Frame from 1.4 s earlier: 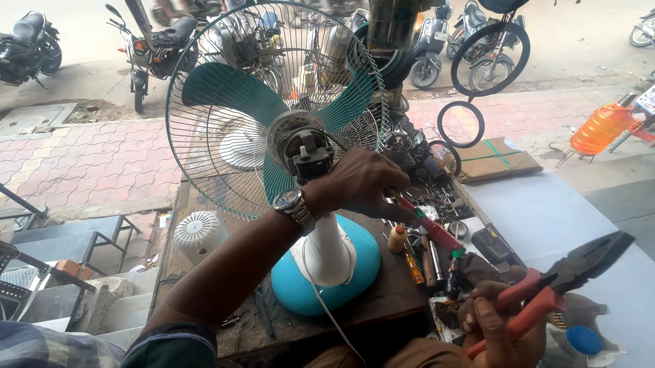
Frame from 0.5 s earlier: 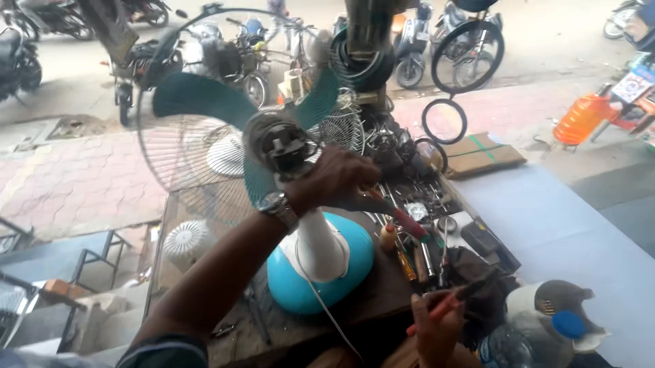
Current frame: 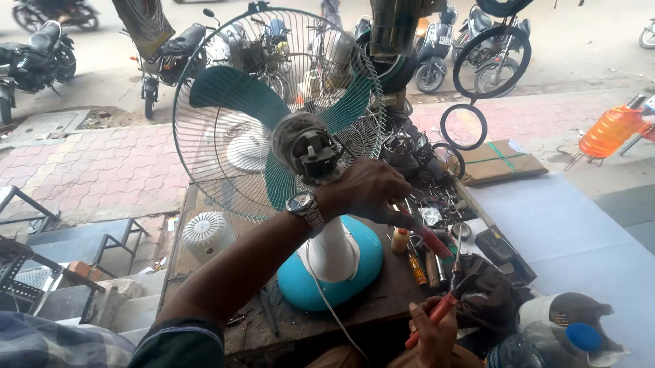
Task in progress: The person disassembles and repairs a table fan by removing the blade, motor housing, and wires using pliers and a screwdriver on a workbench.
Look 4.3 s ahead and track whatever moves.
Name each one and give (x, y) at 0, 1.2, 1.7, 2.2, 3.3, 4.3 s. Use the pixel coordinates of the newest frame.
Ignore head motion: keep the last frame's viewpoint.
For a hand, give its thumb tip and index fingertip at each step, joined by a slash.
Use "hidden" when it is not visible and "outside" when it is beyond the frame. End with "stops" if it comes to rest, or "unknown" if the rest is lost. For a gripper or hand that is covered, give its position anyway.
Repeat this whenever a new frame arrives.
red-handled pliers: (446, 303) (440, 297) (437, 297) (438, 295) (468, 310) (450, 289)
long red-handled screwdriver with green band: (418, 226) (427, 220) (430, 222) (431, 218) (428, 224) (421, 210)
left hand: (412, 224)/(389, 201) (421, 221)/(390, 197) (424, 222)/(390, 199) (423, 219)/(389, 196) (412, 200)/(396, 192) (415, 216)/(385, 191)
right hand: (413, 303)/(427, 297) (409, 306)/(424, 295) (408, 305)/(421, 294) (408, 305)/(421, 293) (428, 302)/(437, 302) (416, 293)/(431, 284)

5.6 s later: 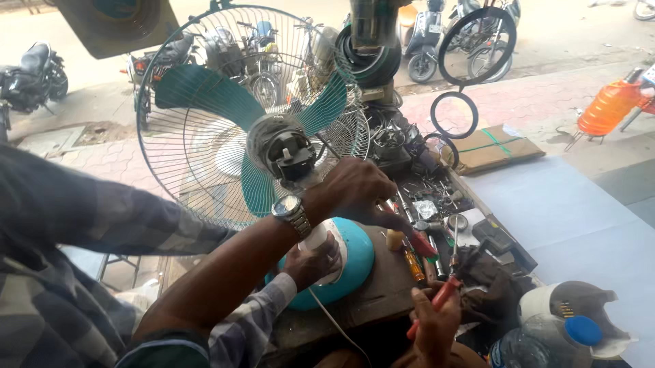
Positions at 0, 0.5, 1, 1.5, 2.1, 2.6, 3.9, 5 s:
red-handled pliers: (450, 284) (445, 276) (443, 278) (447, 280) (460, 284) (466, 274) (446, 259) (441, 260)
long red-handled screwdriver with green band: (407, 229) (400, 223) (398, 222) (399, 219) (407, 215) (404, 292) (403, 291) (409, 252)
left hand: (402, 227)/(371, 201) (395, 224)/(357, 199) (393, 222)/(357, 199) (392, 223)/(358, 199) (398, 219)/(359, 194) (396, 305)/(381, 273) (387, 274)/(396, 264) (321, 206)/(286, 202)
right hand: (417, 285)/(432, 279) (412, 286)/(425, 278) (413, 284)/(424, 276) (414, 286)/(430, 277) (422, 295)/(434, 289) (437, 285)/(447, 277) (424, 278)/(426, 263) (414, 276)/(423, 262)

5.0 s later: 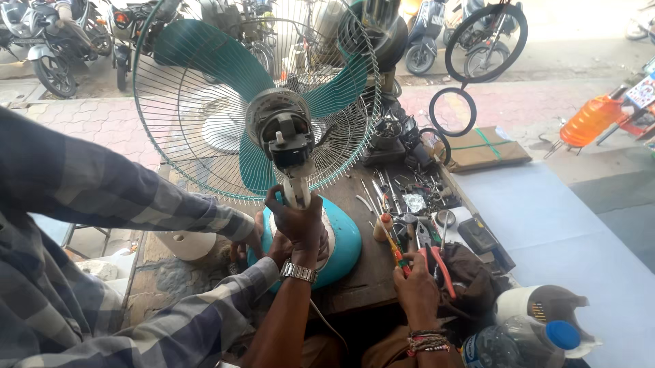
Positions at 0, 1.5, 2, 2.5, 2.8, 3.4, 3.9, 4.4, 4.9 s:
teal and white table fan: (286, 145) (371, 160) (332, 186) (316, 200) (310, 206) (295, 194) (282, 220) (288, 236) (284, 234)
teal three-wing fan blade: (276, 106) (402, 157) (348, 185) (327, 200) (319, 212) (321, 169) (323, 208) (313, 230) (303, 229)
small teal blade cap nut: hidden hidden hidden hidden hidden hidden (328, 199) (317, 225) (307, 224)
long red-handled screwdriver with green band: (395, 245) (540, 257) (469, 242) (433, 249) (424, 263) (463, 213) (433, 307) (392, 336) (412, 226)
left hand: (314, 193)/(278, 186) (312, 150)/(337, 122) (273, 175)/(301, 150) (265, 179)/(295, 163) (267, 175)/(296, 163) (242, 185)/(256, 154) (249, 209)/(256, 189) (238, 244)/(242, 220) (267, 201)/(277, 177)
right hand: (397, 269)/(407, 256) (519, 242)/(548, 231) (448, 235)/(444, 239) (414, 263)/(423, 246) (404, 280)/(401, 272) (429, 224)/(432, 217) (409, 304)/(414, 296) (379, 348)/(373, 319) (414, 244)/(428, 239)

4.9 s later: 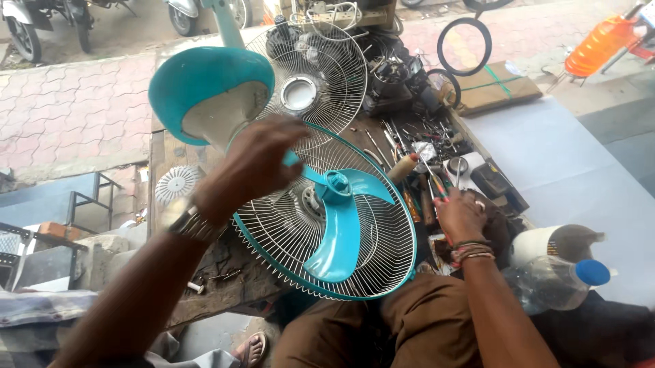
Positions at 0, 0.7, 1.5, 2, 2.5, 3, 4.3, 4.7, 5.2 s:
small teal blade cap nut: (339, 183) (340, 177) (334, 177) (330, 180) (325, 176) (341, 165) (365, 214) (403, 199) (403, 199)
long red-handled screwdriver with green band: (434, 179) (415, 156) stops
left hand: (295, 162)/(304, 136) (294, 158)/(288, 163) (296, 159)/(285, 164) (295, 158)/(288, 163) (299, 157)/(290, 163) (298, 156)/(292, 162) (299, 157)/(288, 163) (294, 159)/(288, 164) (353, 188)/(333, 185)
right hand: (436, 197)/(449, 191) (334, 178)/(343, 176) (334, 186)/(345, 178) (331, 178)/(349, 178) (350, 159)/(354, 166) (378, 173)/(375, 168) (363, 181)/(363, 172) (364, 195)/(365, 197) (352, 203)/(345, 212)

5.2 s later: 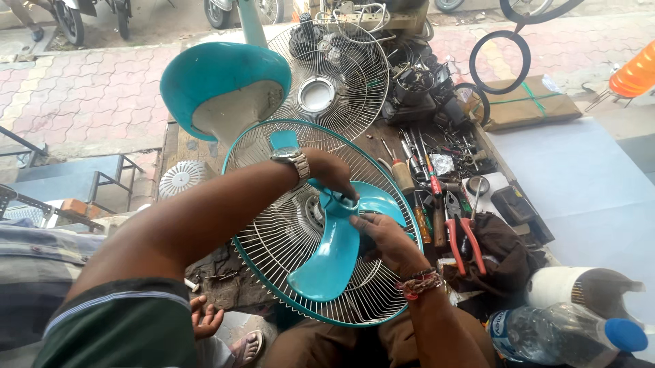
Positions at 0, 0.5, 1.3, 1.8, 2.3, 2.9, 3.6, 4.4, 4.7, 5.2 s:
teal and white table fan: (309, 208) (309, 208) (309, 208) (309, 208) (323, 210) (322, 202) (322, 202) (328, 207) stops
teal three-wing fan blade: (343, 200) (343, 200) (367, 181) (380, 104) (350, 87) (330, 95) stops
small teal blade cap nut: (392, 245) (392, 245) (392, 245) (392, 245) (392, 245) (430, 226) hidden hidden hidden hidden
left hand: (358, 200)/(338, 193) (346, 195)/(341, 197) (370, 178)/(358, 178) (347, 112)/(351, 89) (359, 62)/(364, 39) (398, 249)/(399, 245) (408, 242)/(415, 239) (330, 184)/(329, 174) (323, 179)/(323, 179) (255, 127)/(240, 100)
right hand: (354, 217)/(347, 225) (348, 224)/(340, 223) (378, 199)/(366, 206) (434, 178)/(418, 176) (423, 184)/(427, 174) (458, 183)/(463, 175) (447, 181)/(448, 174) (418, 193)/(420, 188) (402, 207)/(403, 200) (414, 221)/(424, 212)

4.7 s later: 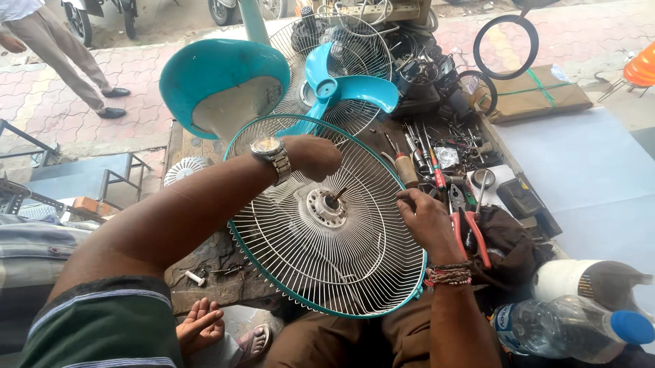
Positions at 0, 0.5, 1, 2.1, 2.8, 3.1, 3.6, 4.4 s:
teal and white table fan: (321, 204) (318, 205) (318, 205) (316, 167) (300, 165) (321, 152) (343, 177) (338, 182)
left hand: (320, 174)/(320, 174) (244, 123)/(228, 95) (200, 217)/(235, 193) (334, 79)/(293, 23) (250, 162)/(275, 147) (296, 128)/(305, 128) (344, 160)/(323, 156) (331, 170)/(309, 158)
right hand: (399, 201)/(401, 195) (413, 215)/(424, 207) (414, 221)/(427, 208) (401, 249)/(414, 232) (402, 249)/(420, 226) (437, 244)/(438, 222) (425, 251)/(413, 248) (439, 188)/(451, 171)

